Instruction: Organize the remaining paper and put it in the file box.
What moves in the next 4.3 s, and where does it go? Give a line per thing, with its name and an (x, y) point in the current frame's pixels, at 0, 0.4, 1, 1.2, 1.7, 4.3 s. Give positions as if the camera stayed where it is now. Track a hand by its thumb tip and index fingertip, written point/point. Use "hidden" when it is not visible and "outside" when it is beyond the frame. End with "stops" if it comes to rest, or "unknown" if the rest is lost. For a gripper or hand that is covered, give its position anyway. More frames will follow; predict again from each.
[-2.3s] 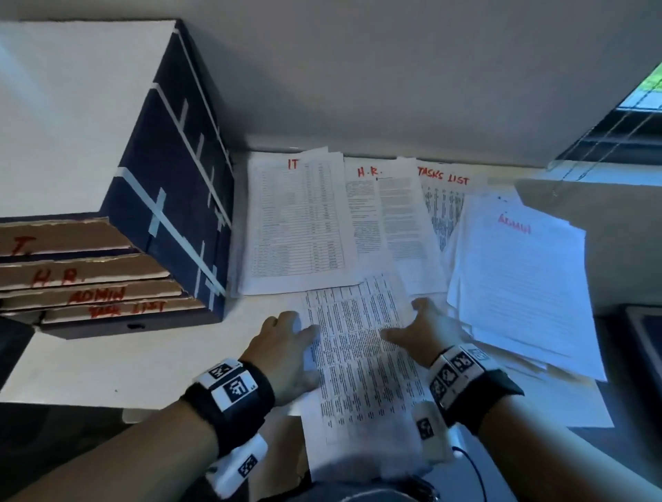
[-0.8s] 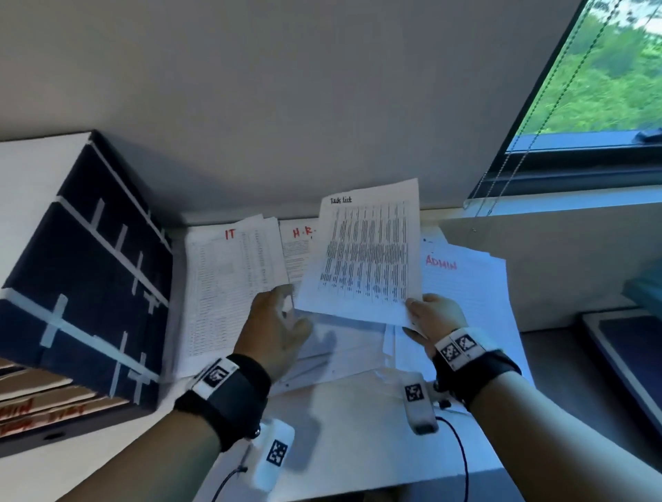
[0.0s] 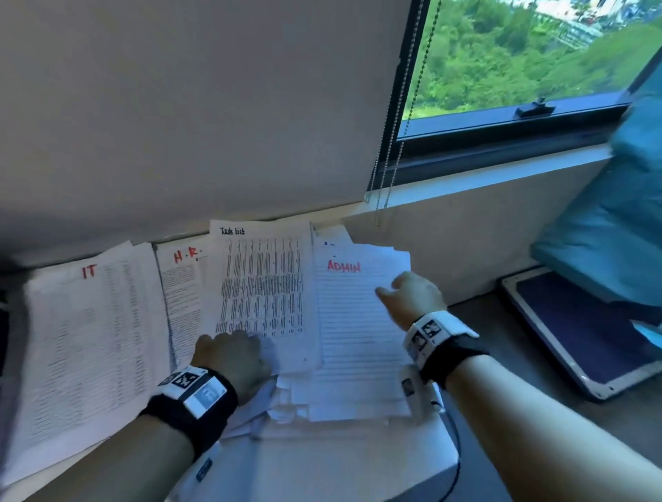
Task list papers: (263, 292) (264, 292) (263, 291) (262, 291) (264, 293) (259, 271)
stack of Admin papers: (357, 333) (361, 330) (354, 328) (351, 321) (410, 347) (234, 423)
left hand: (267, 364)/(252, 350) (275, 368)/(266, 329) (262, 364)/(264, 327) (260, 362)/(263, 332) (261, 356)/(263, 328) (175, 429)/(181, 404)
right hand: (381, 289)/(394, 297) (391, 298)/(392, 297) (381, 297)/(379, 285) (380, 286)/(372, 277) (448, 335)/(447, 323) (479, 211)/(480, 224)

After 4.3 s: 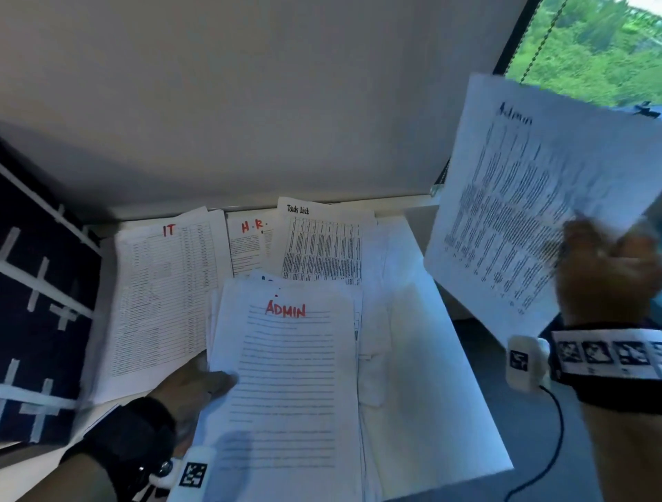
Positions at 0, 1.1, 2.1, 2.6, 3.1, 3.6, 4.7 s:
stack of Admin papers: (288, 388) (284, 403) (240, 272) (179, 343) (164, 376) (166, 347) (153, 382)
single printed Admin sheet: (533, 207) (286, 385) hidden hidden hidden hidden hidden
left hand: (240, 382)/(246, 362) (247, 382)/(243, 375) (156, 324)/(160, 294) (26, 376)/(13, 339) (66, 358)/(74, 315) (57, 378)/(67, 348) (33, 405)/(50, 362)
right hand: (584, 214)/(578, 229) (321, 385)/(350, 351) (321, 306)/(312, 290) (245, 378)/(265, 340) (188, 366)/(241, 322) (230, 385)/(249, 357) (223, 390)/(231, 365)

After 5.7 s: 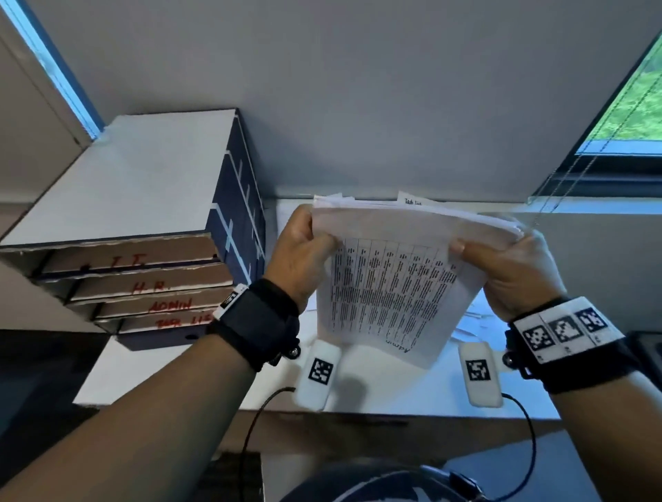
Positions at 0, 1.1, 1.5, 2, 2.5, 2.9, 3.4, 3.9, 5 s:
stack of Admin papers: (393, 279) (390, 279) (393, 277) (295, 320) (135, 451) (168, 424) (159, 419) (145, 414) (157, 324)
left hand: (333, 244)/(335, 223) (332, 312)/(344, 295) (328, 314)/(331, 299) (222, 385)/(234, 361) (66, 501)/(86, 451) (101, 449)/(111, 410) (83, 421)/(103, 402) (69, 419)/(92, 401) (95, 355)/(86, 360)
right hand: (450, 247)/(456, 229) (419, 333)/(423, 317) (417, 316)/(434, 325) (329, 363)/(357, 382) (187, 430)/(178, 410) (221, 416)/(216, 409) (209, 416)/(203, 420) (202, 359)/(187, 382) (201, 330)/(199, 334)

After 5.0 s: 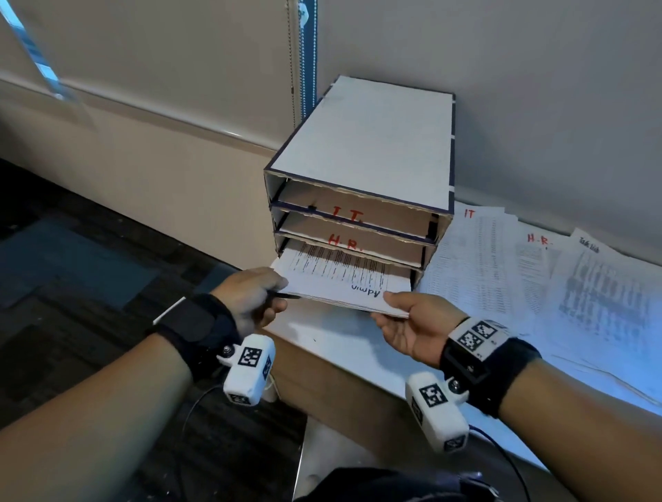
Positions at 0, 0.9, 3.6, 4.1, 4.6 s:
Task list papers: (610, 300) (610, 300) hidden outside outside
stack of Admin papers: (343, 277) (347, 263) hidden hidden hidden
left hand: (284, 284)/(280, 285) (294, 253)/(296, 256) unknown
right hand: (382, 299)/(378, 302) (380, 279)/(377, 283) unknown

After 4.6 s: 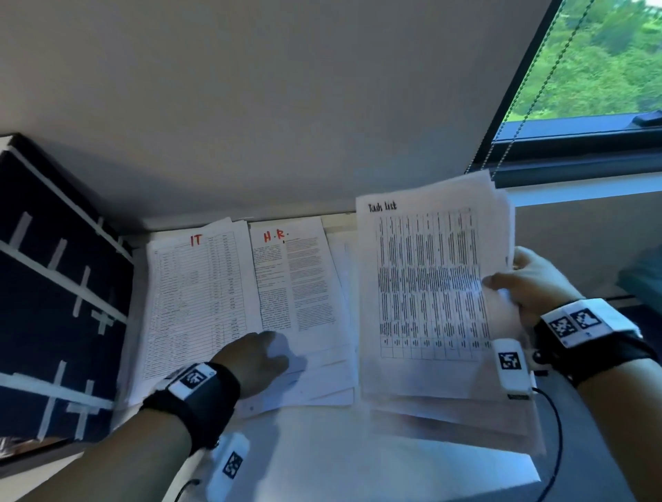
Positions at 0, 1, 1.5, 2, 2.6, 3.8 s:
Task list papers: (434, 295) (321, 312) (322, 298) (328, 305) (354, 345) (169, 457)
left hand: (287, 351)/(271, 325) (269, 300)/(259, 269) (290, 300)/(280, 265) (281, 311)/(283, 286) (329, 269)/(340, 266) (157, 416)/(138, 389)
right hand: (485, 282)/(487, 263) (363, 291)/(377, 266) (363, 289)/(369, 262) (368, 296)/(378, 275) (362, 270)/(366, 258) (284, 421)/(297, 385)

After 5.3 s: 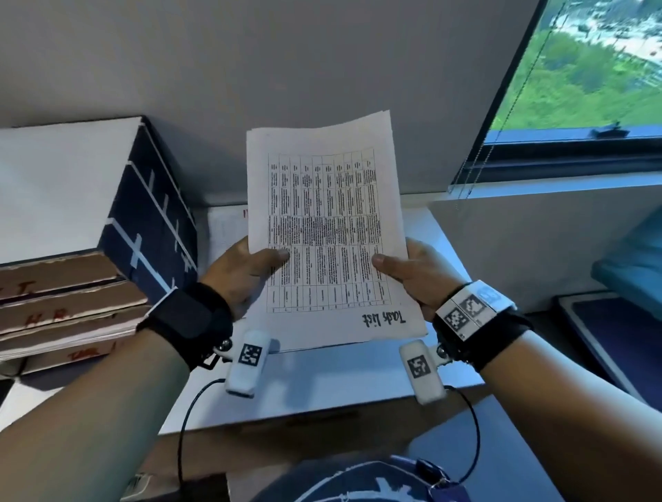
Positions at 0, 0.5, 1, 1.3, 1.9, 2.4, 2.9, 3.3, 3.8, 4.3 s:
Task list papers: (326, 233) (290, 287) (191, 355) outside (83, 462) (51, 438) (64, 388) (72, 363) (89, 355) (74, 357)
left hand: (286, 251)/(292, 238) (246, 369)/(259, 353) (147, 454)/(159, 439) outside outside outside/(3, 460) outside/(15, 432) (23, 387)/(27, 390) (34, 371)/(43, 374) (114, 418)/(93, 431)

